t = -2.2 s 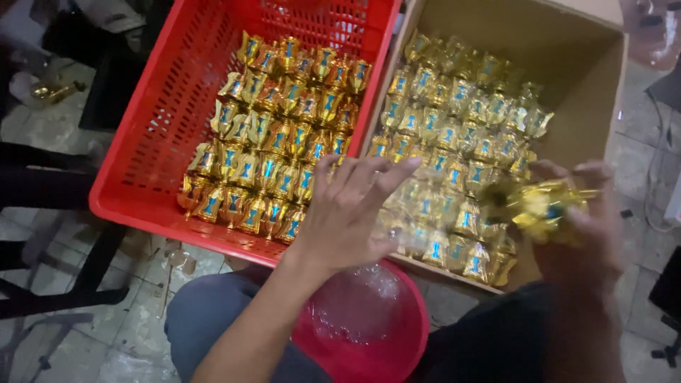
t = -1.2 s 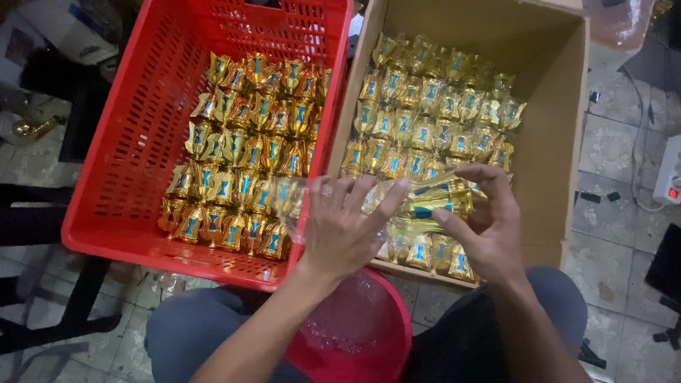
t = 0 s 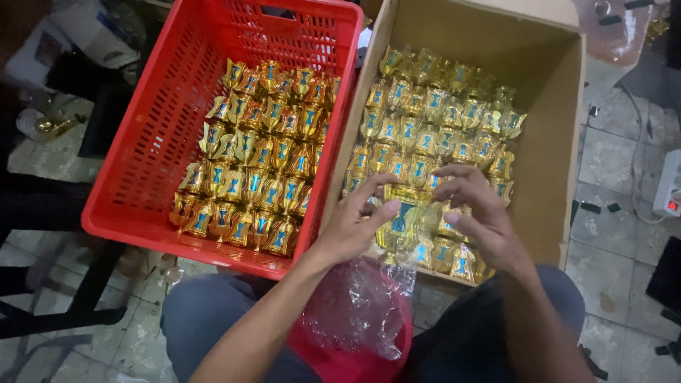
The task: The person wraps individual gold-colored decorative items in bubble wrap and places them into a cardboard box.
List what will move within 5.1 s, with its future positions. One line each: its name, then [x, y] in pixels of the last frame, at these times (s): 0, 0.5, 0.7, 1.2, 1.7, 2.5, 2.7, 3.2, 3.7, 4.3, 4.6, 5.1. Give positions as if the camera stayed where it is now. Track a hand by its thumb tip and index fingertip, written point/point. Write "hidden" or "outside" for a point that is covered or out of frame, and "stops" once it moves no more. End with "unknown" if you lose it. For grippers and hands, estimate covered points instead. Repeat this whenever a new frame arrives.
gold trophy cup with blue emblem: [401, 221] [412, 217] [417, 215] [418, 200] [422, 221] [369, 188] [382, 201] [373, 219] [373, 233] [378, 221] [371, 225] hidden
clear plastic bag: [378, 279] [421, 280] [426, 269] [412, 220] [416, 214] [366, 156] [384, 163] [358, 197] [360, 199] [362, 190] [359, 193] [370, 194]
left hand: [401, 201]/[402, 177] [380, 181]/[394, 177] [389, 190]/[393, 183] [374, 197]/[393, 191] [378, 227]/[388, 173] [399, 204]/[371, 186] [412, 224]/[390, 201] [347, 178]/[340, 197] [354, 192]/[354, 196] [363, 196]/[353, 203] [355, 203]/[352, 195] [364, 194]/[362, 184]
right hand: [444, 210]/[431, 195] [440, 189]/[434, 199] [447, 184]/[444, 191] [451, 212]/[451, 207] [457, 225]/[458, 224] [383, 237]/[388, 180] [386, 230]/[391, 180] [373, 236]/[358, 213] [367, 254]/[348, 226] [375, 236]/[360, 208] [374, 242]/[355, 217] [363, 255]/[365, 216]

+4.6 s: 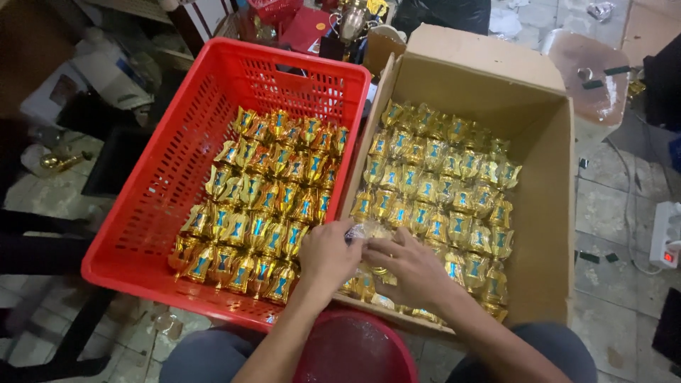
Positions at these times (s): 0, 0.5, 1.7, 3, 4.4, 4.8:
gold trophy cup with blue emblem: [375, 264] hidden hidden [371, 243] [375, 248] [376, 251]
clear plastic bag: [364, 233] [373, 234] [384, 228] [389, 229] [376, 237] [377, 241]
left hand: [360, 243]/[357, 234] [368, 233]/[366, 224] [380, 235]/[376, 227] [386, 248]/[358, 213] [387, 262]/[366, 207] [389, 281]/[372, 213]
right hand: [377, 281]/[359, 255] [366, 294]/[368, 254] [374, 283]/[379, 254] [373, 270]/[394, 257] [394, 247]/[391, 231] [390, 241]/[394, 241]

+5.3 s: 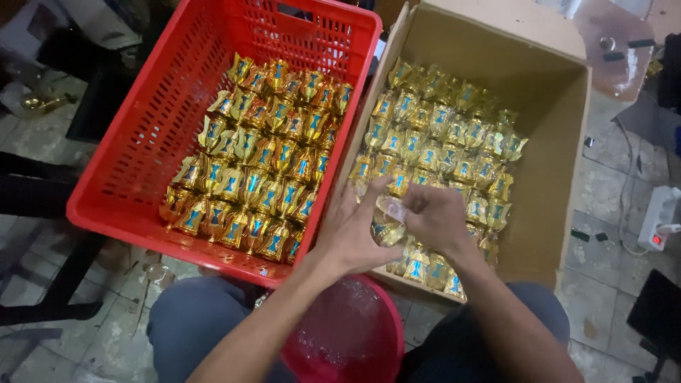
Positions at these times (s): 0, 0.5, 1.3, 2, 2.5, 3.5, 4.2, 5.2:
gold trophy cup with blue emblem: [387, 220] [373, 207] [375, 221] [393, 210] [395, 203] [472, 191] [504, 285] [507, 292]
clear plastic bag: [390, 211] [381, 200] [376, 210] [398, 200] [400, 194] [475, 192] [504, 285] [507, 292]
left hand: [409, 254]/[393, 179] [384, 230]/[370, 153] [379, 250]/[380, 172] [389, 235]/[385, 176] [392, 237]/[385, 157] [429, 219]/[387, 167] [407, 214]/[380, 166] [416, 206]/[389, 163]
right hand: [399, 211]/[401, 213] [397, 201]/[384, 184] [385, 217]/[394, 220] [408, 195]/[406, 202] [409, 193]/[411, 202] [443, 214]/[463, 188] [473, 299]/[494, 300] [490, 306]/[500, 293]

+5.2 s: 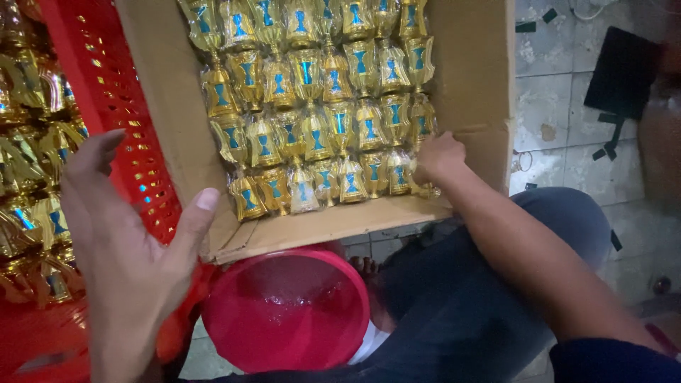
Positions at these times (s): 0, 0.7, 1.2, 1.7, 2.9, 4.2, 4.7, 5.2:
clear plastic bag: hidden hidden hidden [292, 246] [237, 196] [218, 139] [239, 118] [229, 151]
left hand: [211, 189]/[119, 134] [199, 182]/[117, 128] [105, 139]/[87, 144] outside [116, 188]/[133, 200] [228, 165]/[225, 185] [38, 193]/[65, 174] [72, 200]/[90, 210]
right hand: [424, 177]/[432, 154] [418, 172]/[433, 145] [396, 149]/[409, 141] [321, 259]/[308, 256] [280, 126]/[272, 129] [248, 167]/[242, 169] [314, 139]/[306, 62] [300, 139]/[300, 148]

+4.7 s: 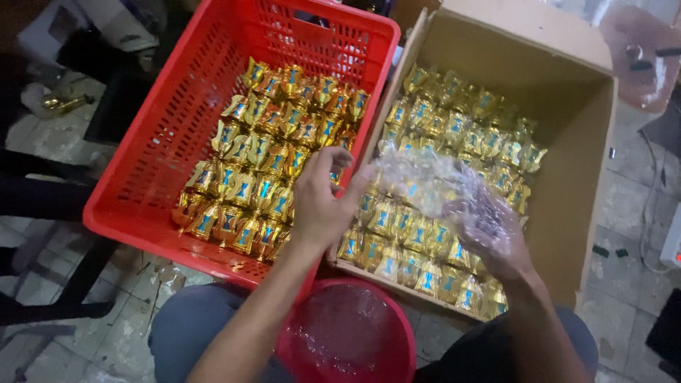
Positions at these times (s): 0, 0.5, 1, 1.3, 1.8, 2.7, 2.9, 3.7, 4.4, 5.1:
clear plastic bag: [442, 191] [430, 203] [421, 195] [426, 198] [410, 205] [394, 200] [394, 197] [392, 178] [452, 234] [447, 265]
left hand: [376, 170]/[363, 170] [362, 181]/[352, 190] [352, 178]/[346, 190] [355, 192]/[346, 182] [320, 165]/[329, 175] [306, 151]/[313, 159] [303, 150]/[312, 157] [304, 154]/[316, 157] [463, 303]/[436, 179] [447, 317]/[440, 207]
right hand: [457, 228]/[472, 188] [461, 220]/[451, 226] [459, 230]/[463, 224] [471, 224]/[476, 228] [455, 248]/[455, 236] [449, 254]/[459, 185] [455, 234]/[456, 197] [462, 223]/[468, 190] [465, 274]/[465, 269] [487, 290]/[485, 267]

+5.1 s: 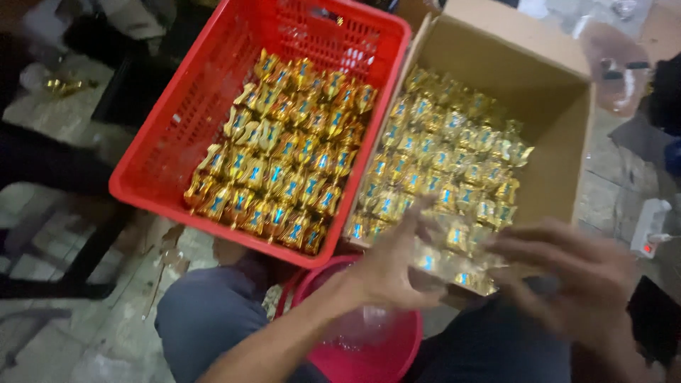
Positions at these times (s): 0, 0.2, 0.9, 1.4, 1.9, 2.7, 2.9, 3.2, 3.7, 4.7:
gold trophy cup with blue emblem: [311, 236] [311, 236] [314, 263] [312, 263] [533, 163] [505, 226] [477, 214] [461, 211] [444, 220] [450, 223]
clear plastic bag: [445, 250] [443, 323] [360, 346] [349, 334] [394, 240] [431, 229] [432, 225] [432, 226] [415, 273] [447, 277]
left hand: [445, 299]/[438, 197] [424, 361]/[447, 273] [363, 376]/[389, 322] [386, 343]/[401, 279] [405, 277]/[406, 202] [442, 250]/[445, 187] [448, 246]/[439, 188] [462, 246]/[441, 182] [442, 219]/[446, 189] [433, 196]/[430, 194]
right hand: [483, 270]/[482, 248] [446, 237]/[446, 225] [294, 265]/[292, 261] [321, 273]/[300, 257] [545, 201]/[551, 160] [508, 263]/[513, 198] [480, 237]/[487, 194] [470, 230]/[468, 190] [487, 224]/[478, 196] [473, 216]/[473, 204]

